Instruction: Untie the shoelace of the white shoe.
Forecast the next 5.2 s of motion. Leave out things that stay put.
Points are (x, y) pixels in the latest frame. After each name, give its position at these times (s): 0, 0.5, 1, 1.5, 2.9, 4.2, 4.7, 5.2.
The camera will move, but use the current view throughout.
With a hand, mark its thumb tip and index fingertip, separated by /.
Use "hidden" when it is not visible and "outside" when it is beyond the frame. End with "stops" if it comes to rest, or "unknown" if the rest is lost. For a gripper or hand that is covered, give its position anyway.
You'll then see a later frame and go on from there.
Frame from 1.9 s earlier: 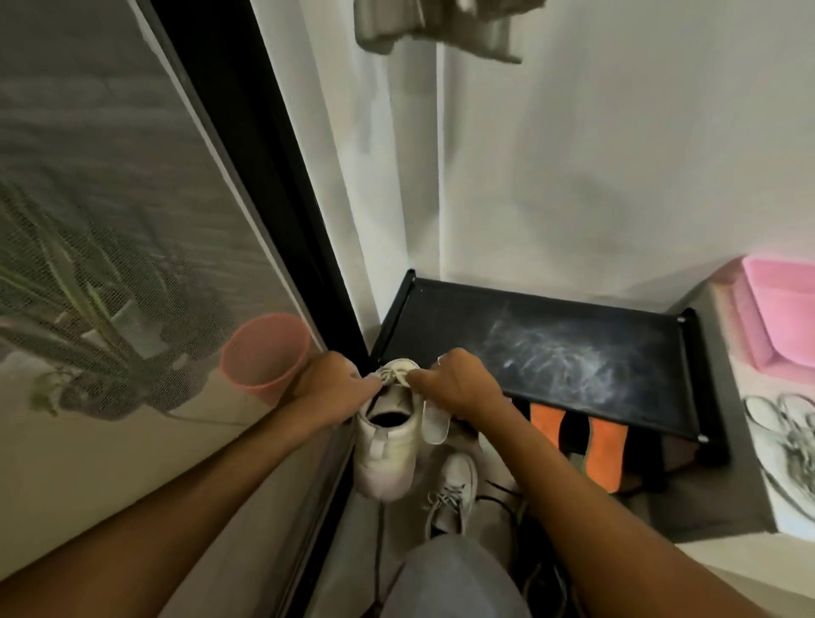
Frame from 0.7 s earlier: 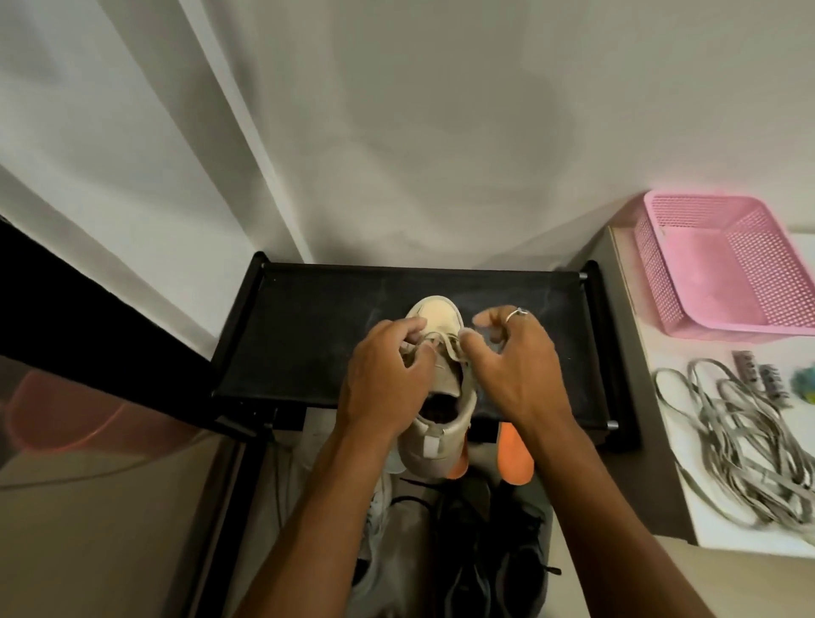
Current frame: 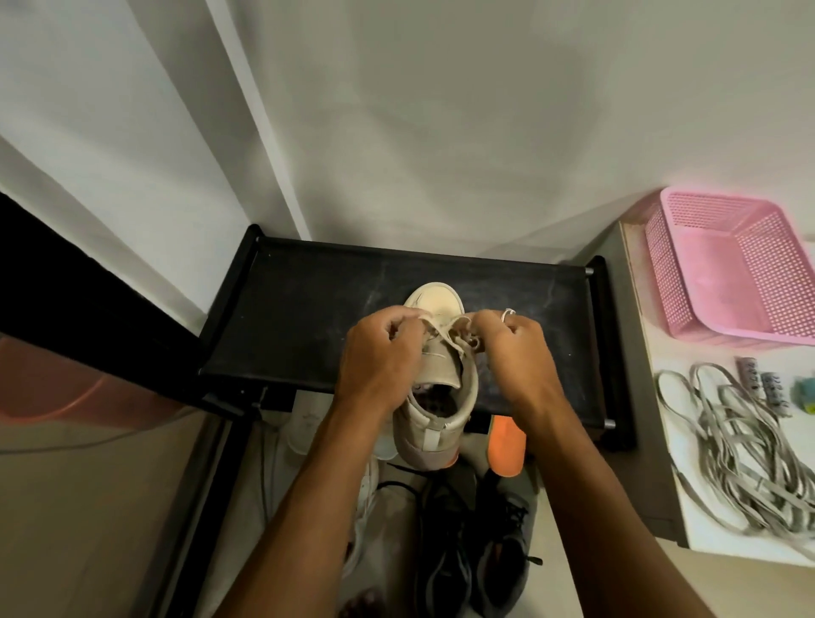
white sneaker with pink heel: (436, 375) (437, 376) (437, 376) (438, 379) (436, 375) (436, 377) (433, 354) (430, 367)
left hand: (411, 315)/(430, 315) (430, 323)/(435, 322) (398, 317)/(419, 310) (419, 327)/(426, 327) (415, 313)/(416, 315) (393, 346)/(401, 326) (387, 330)/(393, 334) (401, 330)/(420, 310)
right hand: (471, 322)/(462, 344) (452, 327)/(450, 342) (470, 328)/(448, 329) (449, 331)/(443, 338) (457, 323)/(450, 325) (472, 350)/(480, 335) (493, 354)/(477, 361) (429, 374)/(453, 341)

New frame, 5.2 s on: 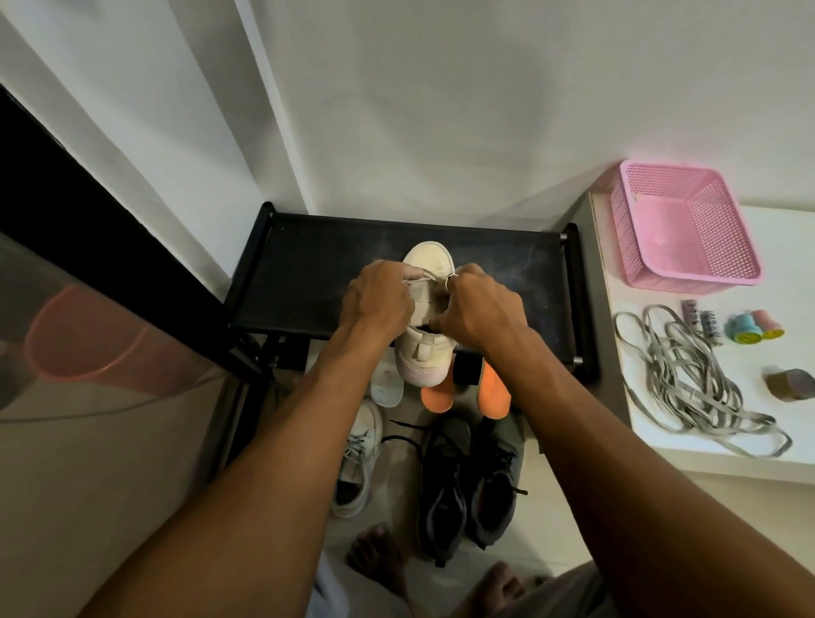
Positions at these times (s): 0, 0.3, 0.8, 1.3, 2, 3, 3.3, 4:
left hand: (401, 282)/(417, 266) (406, 283)/(418, 262) (435, 302)/(421, 264) (420, 290)/(403, 273) (425, 268)/(401, 268) (410, 270)/(414, 263) (417, 270)/(416, 265) (426, 282)/(404, 295)
right hand: (425, 317)/(445, 292) (436, 308)/(445, 287) (443, 262)/(456, 267) (420, 287)/(442, 272) (453, 271)/(462, 272) (455, 265)/(459, 263) (459, 271)/(461, 268) (470, 275)/(463, 287)

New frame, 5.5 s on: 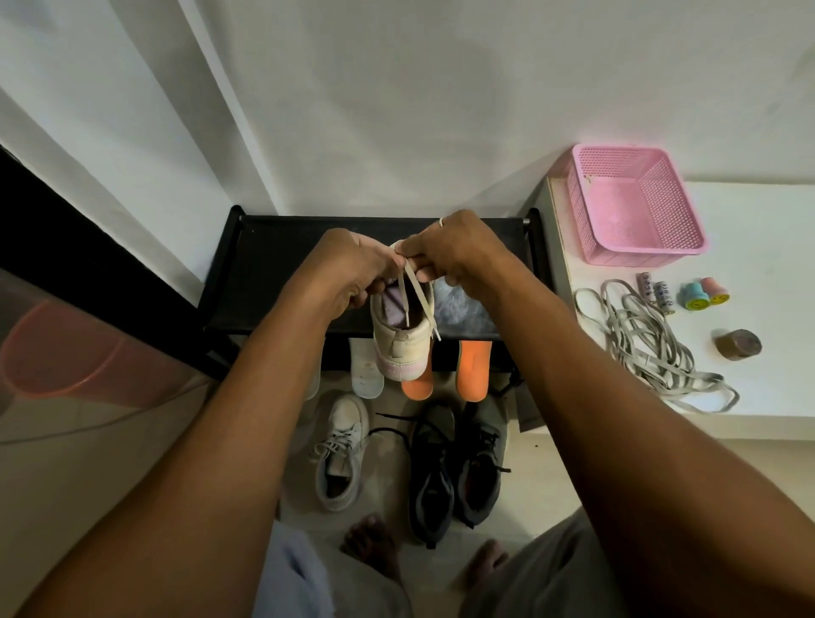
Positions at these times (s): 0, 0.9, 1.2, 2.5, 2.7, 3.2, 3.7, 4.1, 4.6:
left hand: (397, 264)/(404, 268) (428, 267)/(400, 275) (407, 259)/(392, 265) (392, 255)/(391, 284) (395, 287)/(389, 302) (395, 294)/(369, 283) (399, 304)/(378, 305) (397, 306)/(388, 300) (401, 299)/(377, 299)
right hand: (403, 249)/(407, 262) (395, 237)/(407, 240) (391, 235)/(398, 242) (401, 286)/(414, 267) (407, 305)/(410, 291) (402, 295)/(415, 276) (402, 286)/(450, 271) (424, 279)/(431, 286) (416, 294)/(435, 289)

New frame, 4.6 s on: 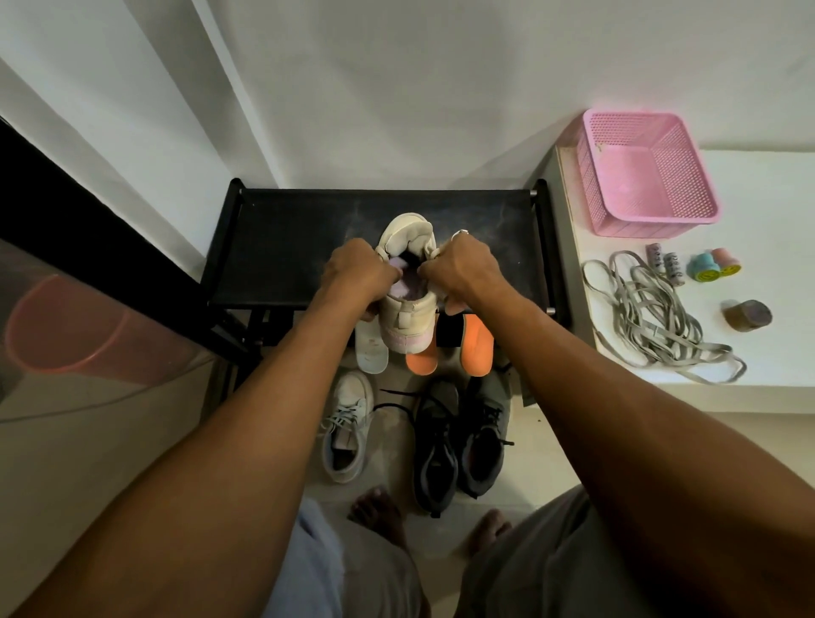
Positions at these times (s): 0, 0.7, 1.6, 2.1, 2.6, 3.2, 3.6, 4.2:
white sneaker with pink heel: (409, 283) (358, 288) (258, 386) (257, 387) (263, 322) (247, 230) (256, 237) (249, 234)
left hand: (407, 271)/(382, 272) (351, 263)/(333, 274) (220, 382)/(212, 405) (223, 382)/(216, 401) (230, 318)/(224, 334) (220, 222)/(214, 232) (206, 235)/(219, 245) (239, 263)/(234, 243)
right hand: (421, 267)/(440, 262) (374, 259)/(390, 263) (239, 395)/(263, 388) (247, 391)/(268, 388) (251, 322)/(272, 324) (249, 237)/(250, 227) (266, 245)/(265, 224) (266, 273)/(266, 263)

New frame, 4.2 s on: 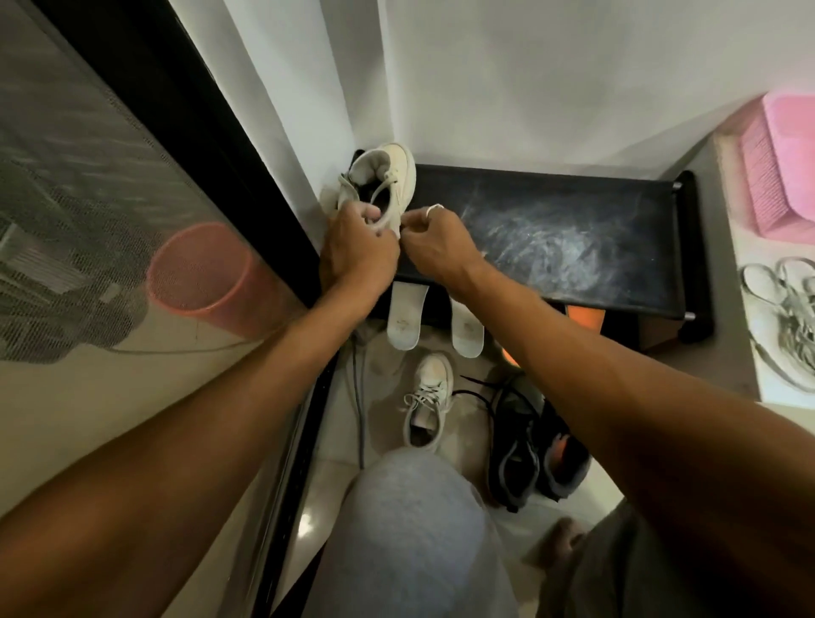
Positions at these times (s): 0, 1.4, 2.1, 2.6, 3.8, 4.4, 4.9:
white sneaker with pink heel: (428, 405) (431, 415) (486, 418) (538, 319) (532, 264) stops
left hand: (382, 228)/(377, 208) (418, 398)/(412, 404) (459, 370)/(440, 383) (527, 249)/(495, 251) (527, 213)/(521, 202) (518, 201)/(522, 201) (527, 207)/(532, 203)
right hand: (403, 241)/(398, 232) (434, 408)/(448, 407) (519, 377)/(526, 396) (583, 272)/(590, 293) (556, 216)/(543, 226) (562, 215)/(554, 230) (553, 225)/(541, 223)

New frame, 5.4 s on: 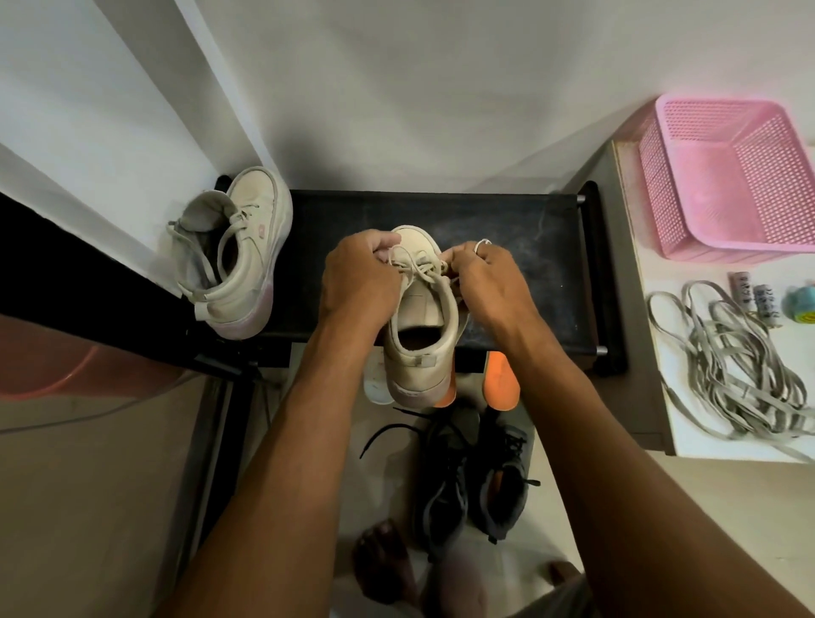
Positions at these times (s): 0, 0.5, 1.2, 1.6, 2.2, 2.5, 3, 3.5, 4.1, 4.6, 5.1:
left hand: (375, 251)/(390, 228) (389, 258)/(394, 271) (391, 249)/(395, 256) (390, 247)/(390, 249) (398, 251)/(392, 251) (389, 248)/(385, 247) (396, 270)/(393, 269) (369, 291)/(369, 277) (381, 284)/(381, 275) (382, 281)/(391, 255) (412, 260)/(390, 254)
right hand: (460, 258)/(440, 275) (438, 262)/(426, 270) (437, 259)/(424, 263) (437, 258)/(431, 266) (432, 256)/(428, 263) (438, 258)/(432, 263) (414, 272)/(445, 280) (474, 290)/(481, 266) (426, 304)/(433, 274) (419, 265)/(440, 267) (437, 243)/(449, 242)

